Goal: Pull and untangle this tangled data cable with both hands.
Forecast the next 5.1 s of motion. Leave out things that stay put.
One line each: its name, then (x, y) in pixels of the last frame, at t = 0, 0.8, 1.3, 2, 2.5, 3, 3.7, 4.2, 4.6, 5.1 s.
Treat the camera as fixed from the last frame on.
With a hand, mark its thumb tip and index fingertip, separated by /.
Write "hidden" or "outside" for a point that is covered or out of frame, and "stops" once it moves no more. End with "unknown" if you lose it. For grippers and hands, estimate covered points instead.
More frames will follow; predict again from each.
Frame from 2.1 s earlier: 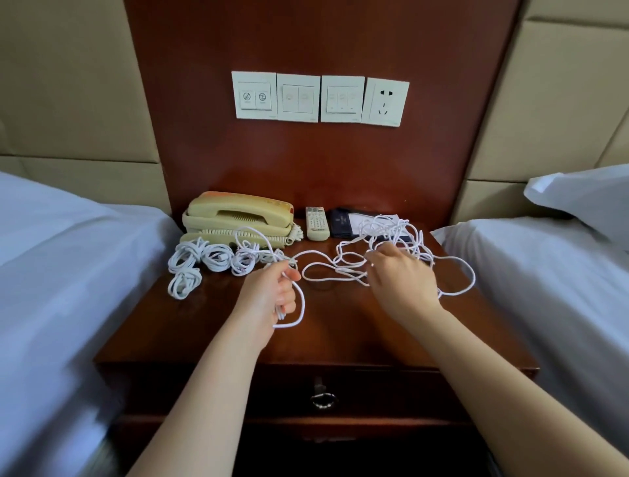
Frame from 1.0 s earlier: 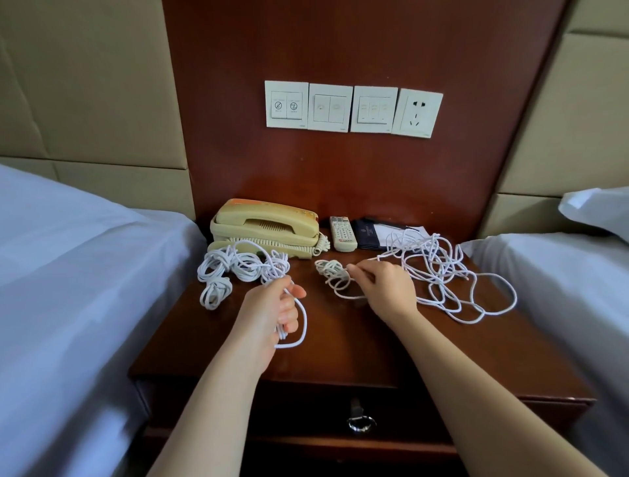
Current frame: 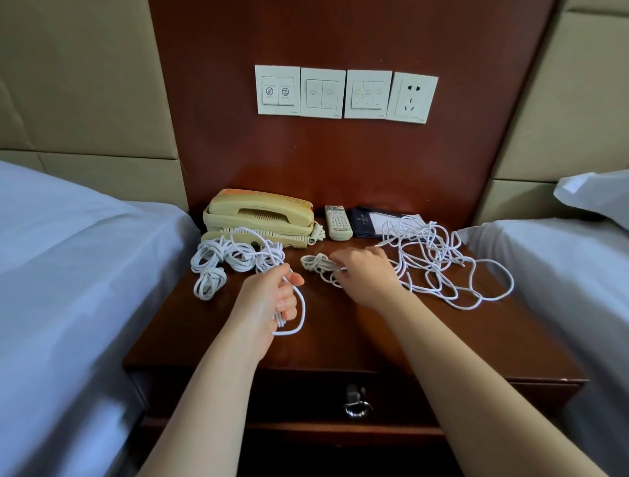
white data cable: (285, 300) (307, 286) (352, 270) (389, 269) (339, 283) (371, 296) (388, 311) (405, 296) (411, 280) (380, 274)
small coiled off-white cable: (320, 267) (300, 257) stops
left hand: (290, 268)/(301, 280) (321, 269)/(332, 297) (356, 255)/(379, 280) (386, 252)/(373, 284) (320, 238)/(331, 254) (369, 262)/(384, 296) (388, 256)/(406, 299) (370, 243)/(393, 270) (387, 242)/(404, 262) (347, 231)/(356, 274)
right hand: (335, 263)/(332, 256) (315, 222)/(306, 251) (425, 239)/(422, 234) (392, 261)/(371, 266) (354, 301)/(361, 308) (374, 285)/(390, 303) (386, 274)/(395, 297) (398, 261)/(404, 289) (426, 248)/(435, 291) (399, 249)/(420, 287)

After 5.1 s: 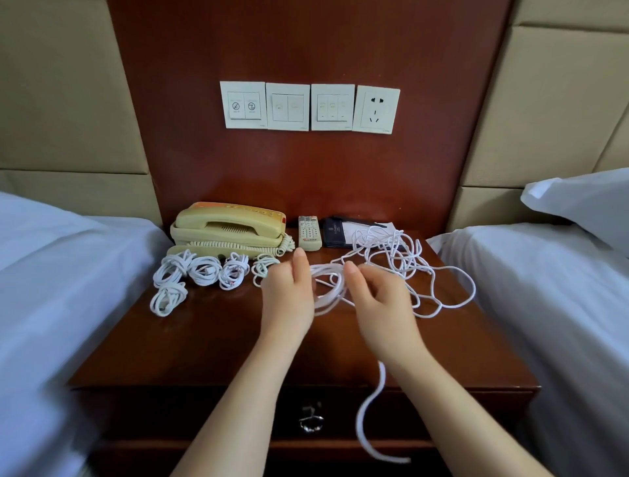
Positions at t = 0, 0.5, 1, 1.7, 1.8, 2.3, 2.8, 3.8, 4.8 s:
white data cable: (328, 285) (341, 294) (306, 290) (355, 304) (347, 298) (311, 294) (355, 320) (331, 294) (350, 294)
left hand: (297, 243)/(307, 286) (316, 243)/(327, 292) (283, 250)/(272, 288) (342, 262)/(337, 299) (327, 253)/(330, 295) (280, 251)/(277, 286) (350, 272)/(340, 310) (296, 260)/(297, 293) (350, 276)/(374, 288)
right hand: (347, 260)/(364, 298) (344, 275)/(352, 312) (302, 318)/(322, 335) (351, 272)/(363, 307) (343, 283)/(349, 312) (297, 315)/(316, 330) (350, 284)/(369, 313) (329, 310)/(348, 331) (359, 278)/(355, 298)

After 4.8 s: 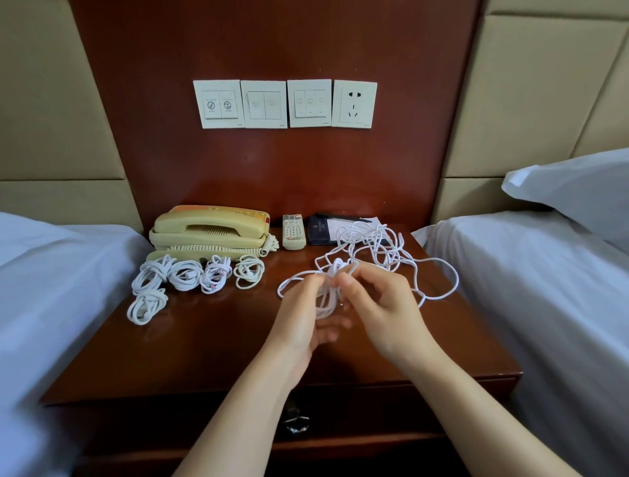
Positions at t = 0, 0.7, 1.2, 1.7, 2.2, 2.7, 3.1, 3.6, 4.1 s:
white data cable: (330, 291) (340, 287) (346, 289) (349, 291) (345, 299) (353, 295) (351, 295) (328, 288) (335, 286)
left hand: (330, 273)/(354, 284) (342, 273)/(357, 285) (340, 272)/(361, 275) (343, 275)/(363, 286) (343, 282)/(363, 290) (351, 278)/(370, 288) (346, 279)/(362, 279) (325, 274)/(346, 273) (333, 264)/(355, 274)
right hand: (338, 275)/(334, 295) (347, 276)/(348, 277) (352, 270)/(347, 276) (353, 270)/(349, 273) (345, 289)/(343, 292) (354, 294)/(355, 291) (359, 293)/(359, 282) (334, 280)/(328, 274) (355, 285)/(354, 283)

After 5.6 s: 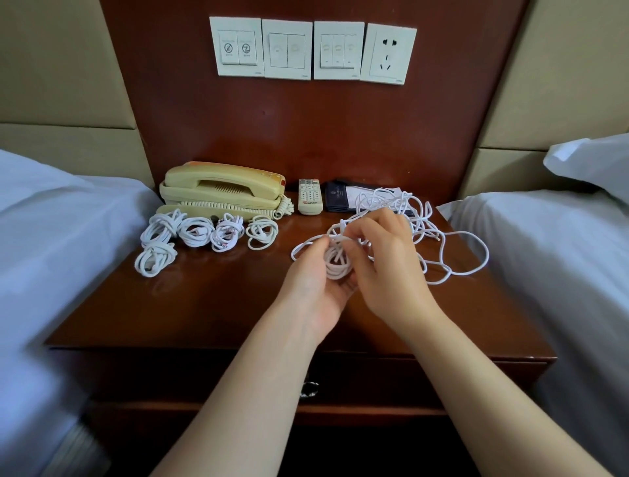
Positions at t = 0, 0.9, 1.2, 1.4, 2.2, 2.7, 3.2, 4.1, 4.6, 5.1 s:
white data cable: (338, 258) (319, 251) (282, 246) (250, 244) (185, 259) (177, 254) stops
tangled white data cables: (408, 224) (408, 224) (408, 224) (408, 224) (408, 224) (408, 224) (408, 224) (378, 223) (387, 219) (380, 223)
left hand: (330, 235)/(354, 234) (308, 230)/(331, 231) (265, 231)/(288, 230) (238, 229)/(260, 233) (172, 258)/(162, 228) (162, 258)/(152, 234) (296, 256)/(303, 251) (321, 238)/(320, 251) (332, 215)/(341, 230) (309, 253)/(313, 275)
right hand: (347, 239)/(344, 239) (330, 244)/(324, 234) (302, 233)/(296, 230) (252, 249)/(248, 242) (191, 253)/(197, 254) (179, 264)/(180, 248) (337, 252)/(331, 248) (384, 252)/(387, 237) (339, 226)/(330, 219) (321, 261)/(323, 275)

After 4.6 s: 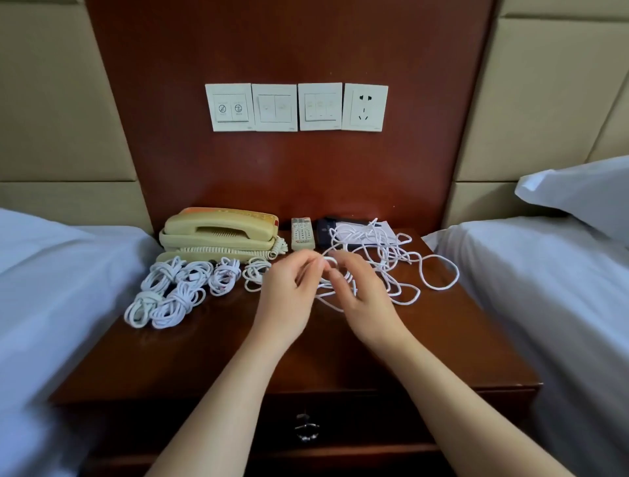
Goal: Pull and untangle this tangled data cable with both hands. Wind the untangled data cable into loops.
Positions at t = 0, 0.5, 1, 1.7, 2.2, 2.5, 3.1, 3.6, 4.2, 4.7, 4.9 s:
tangled white data cables: (371, 260) (370, 263) (363, 272) (370, 282) (356, 290) (351, 290) (354, 283) (340, 290) (343, 300) (354, 300) (351, 305)
left hand: (321, 259)/(330, 272) (302, 294)/(307, 315) (257, 249)/(260, 271) (274, 290)/(278, 285) (353, 284)/(340, 313) (316, 255)/(327, 280) (226, 251)/(243, 260) (304, 238)/(326, 257) (283, 238)/(294, 260) (261, 239)/(273, 261) (320, 251)/(318, 253)
right hand: (328, 268)/(320, 261) (313, 301)/(316, 315) (371, 272)/(368, 272) (315, 285)/(323, 303) (356, 249)/(338, 275) (334, 279)/(328, 295) (343, 273)/(342, 272) (341, 236)/(330, 256) (324, 290)/(321, 294) (363, 257)/(362, 270) (367, 248)/(358, 270)

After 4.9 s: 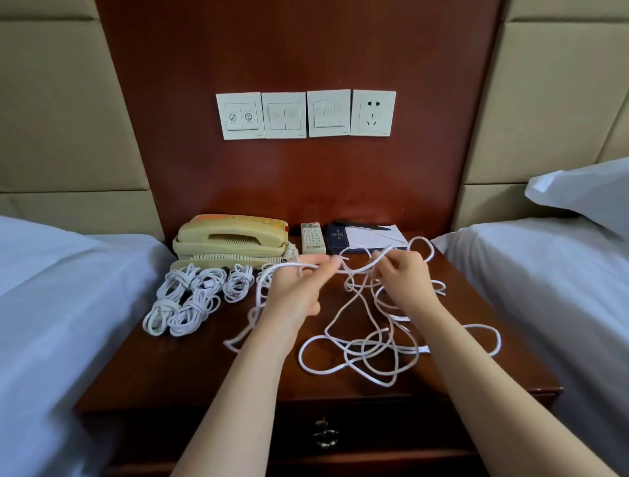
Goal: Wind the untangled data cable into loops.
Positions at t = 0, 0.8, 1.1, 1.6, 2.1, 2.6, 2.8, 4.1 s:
tangled white data cables: (364, 310) (380, 315) (375, 312) (350, 288) (335, 277) (347, 277) (347, 278) (379, 299)
left hand: (337, 258)/(334, 260) (361, 254)/(364, 272) (334, 249)/(346, 261) (283, 244)/(294, 258) (278, 245)/(284, 259) (294, 244)/(298, 262) (290, 242)/(294, 258) (338, 269)/(347, 283)
right hand: (381, 253)/(374, 275) (378, 244)/(369, 250) (366, 289)/(361, 263) (349, 282)/(359, 240) (345, 268)/(349, 240) (330, 288)/(329, 250) (342, 280)/(339, 279) (408, 235)/(402, 245)

